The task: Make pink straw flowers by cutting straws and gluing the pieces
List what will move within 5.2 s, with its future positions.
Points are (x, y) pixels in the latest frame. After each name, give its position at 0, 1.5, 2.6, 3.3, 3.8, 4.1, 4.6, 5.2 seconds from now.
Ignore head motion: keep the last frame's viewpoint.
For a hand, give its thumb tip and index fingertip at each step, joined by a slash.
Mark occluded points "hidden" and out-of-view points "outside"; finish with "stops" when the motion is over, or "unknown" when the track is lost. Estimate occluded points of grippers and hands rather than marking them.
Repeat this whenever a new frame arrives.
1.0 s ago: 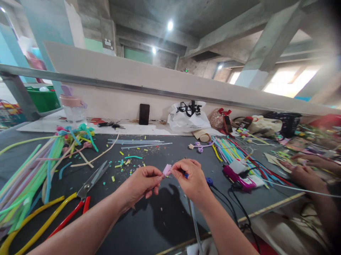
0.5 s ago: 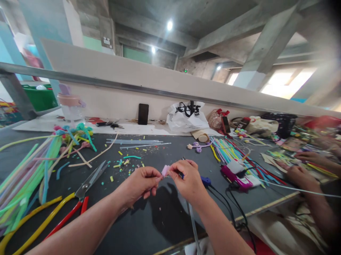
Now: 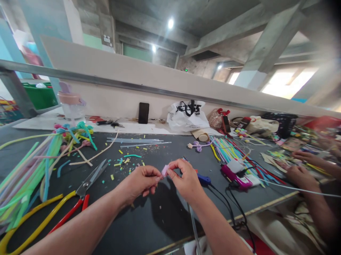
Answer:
pink straw flower with stem: (165, 171) (165, 167) (161, 163) (165, 166) (164, 168) (163, 167) (157, 163) (154, 161)
left hand: (162, 179)/(162, 179) (163, 172)/(161, 176) (159, 169)/(158, 170) (161, 173)/(161, 171) (160, 171)/(161, 171) (161, 172)/(161, 170) (156, 165)/(153, 160) (155, 162)/(153, 156)
right hand: (169, 170)/(168, 172) (164, 170)/(159, 163) (173, 165)/(169, 178) (164, 170)/(162, 163) (161, 172)/(158, 165) (161, 172)/(158, 165) (172, 167)/(168, 171) (161, 170)/(158, 171)

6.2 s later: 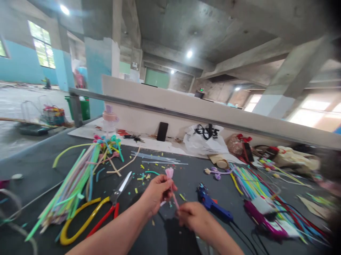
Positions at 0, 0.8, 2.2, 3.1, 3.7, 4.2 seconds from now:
pink straw flower with stem: (170, 177) (173, 175) (179, 180) (175, 180) (177, 177) (177, 178)
bundle of pastel straws: (76, 183) (76, 183) (76, 183) (74, 175) (73, 173) (76, 171)
left hand: (176, 180)/(172, 183) (171, 179)/(169, 179) (175, 187)/(173, 190) (173, 185)/(172, 191) (172, 184)/(176, 184) (172, 182)/(176, 185)

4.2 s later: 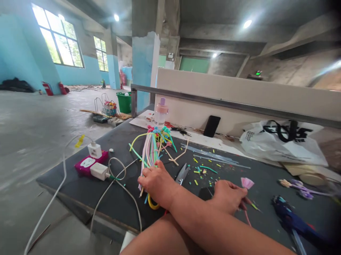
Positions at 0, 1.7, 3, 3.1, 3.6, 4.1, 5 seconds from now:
pink straw flower with stem: (246, 186) (221, 173) (238, 191) stops
long pink straw: hidden hidden outside (264, 242) (184, 202) (172, 202) (224, 217)
scissors with yellow and red handles: (177, 183) (177, 183) (177, 183) (177, 183) (176, 186) (181, 194) (218, 219)
bundle of pastel straws: (149, 157) (167, 179) stops
left hand: (246, 190)/(250, 195) (232, 174)/(227, 180) (314, 246)/(303, 249) (294, 236)/(286, 242) (195, 183)/(191, 184) (186, 192)/(180, 191) (244, 196)/(234, 200)

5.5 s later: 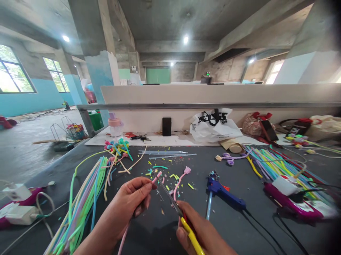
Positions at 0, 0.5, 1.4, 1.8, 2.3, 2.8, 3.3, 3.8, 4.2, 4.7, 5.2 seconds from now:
long pink straw: (137, 208) (133, 211) (128, 212) (128, 202) (125, 201) (126, 207) (128, 207) (126, 203) (129, 204) (129, 203) (130, 199)
scissors with yellow and red handles: (180, 215) (174, 218) (173, 213) (171, 205) (171, 197) (166, 206) (167, 206) (170, 200) (167, 207) (166, 207) (169, 203)
left hand: (153, 183)/(154, 189) (154, 188)/(154, 195) (154, 186)/(155, 193) (144, 186)/(142, 194) (143, 180)/(141, 186) (149, 181)/(147, 188) (152, 180)/(149, 189) (144, 183)/(143, 190) (149, 182)/(147, 188) (149, 182)/(148, 190) (143, 189)/(140, 196)
right hand: (177, 230)/(173, 204) (169, 233)/(166, 207) (168, 223)/(166, 220) (165, 208)/(164, 208) (167, 197)/(166, 210) (163, 212)/(162, 214) (164, 208)/(164, 216) (166, 201)/(166, 212) (162, 211)/(160, 213) (161, 211)/(161, 216) (164, 205)/(165, 216)

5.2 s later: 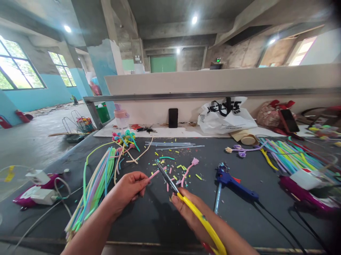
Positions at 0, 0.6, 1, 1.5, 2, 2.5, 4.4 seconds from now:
long pink straw: (139, 188) (144, 186) (144, 186) (145, 183) (149, 181) (152, 179) (155, 177)
left hand: (152, 179)/(149, 186) (159, 175)/(156, 181) (159, 175)/(157, 181) (150, 181)/(146, 189) (154, 179)/(150, 187) (159, 176)/(155, 184) (158, 177)/(154, 187)
right hand: (173, 195)/(174, 205) (172, 201)/(170, 203) (171, 200)/(170, 203) (172, 198)/(173, 206) (174, 199)/(175, 209) (173, 201)/(174, 208) (172, 204)/(173, 210)

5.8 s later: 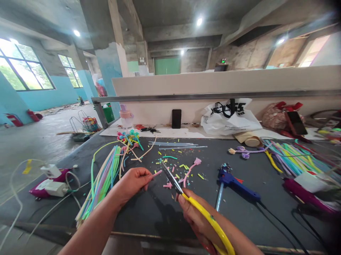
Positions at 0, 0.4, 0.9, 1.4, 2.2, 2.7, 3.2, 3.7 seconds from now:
long pink straw: (155, 176) (156, 172) (161, 171) stops
left hand: (155, 176)/(151, 184) (159, 171)/(156, 179) (164, 172)/(160, 180) (163, 171)/(161, 179) (163, 170)/(160, 177) (166, 171)/(162, 180) (159, 173)/(158, 180) (161, 174)/(160, 180)

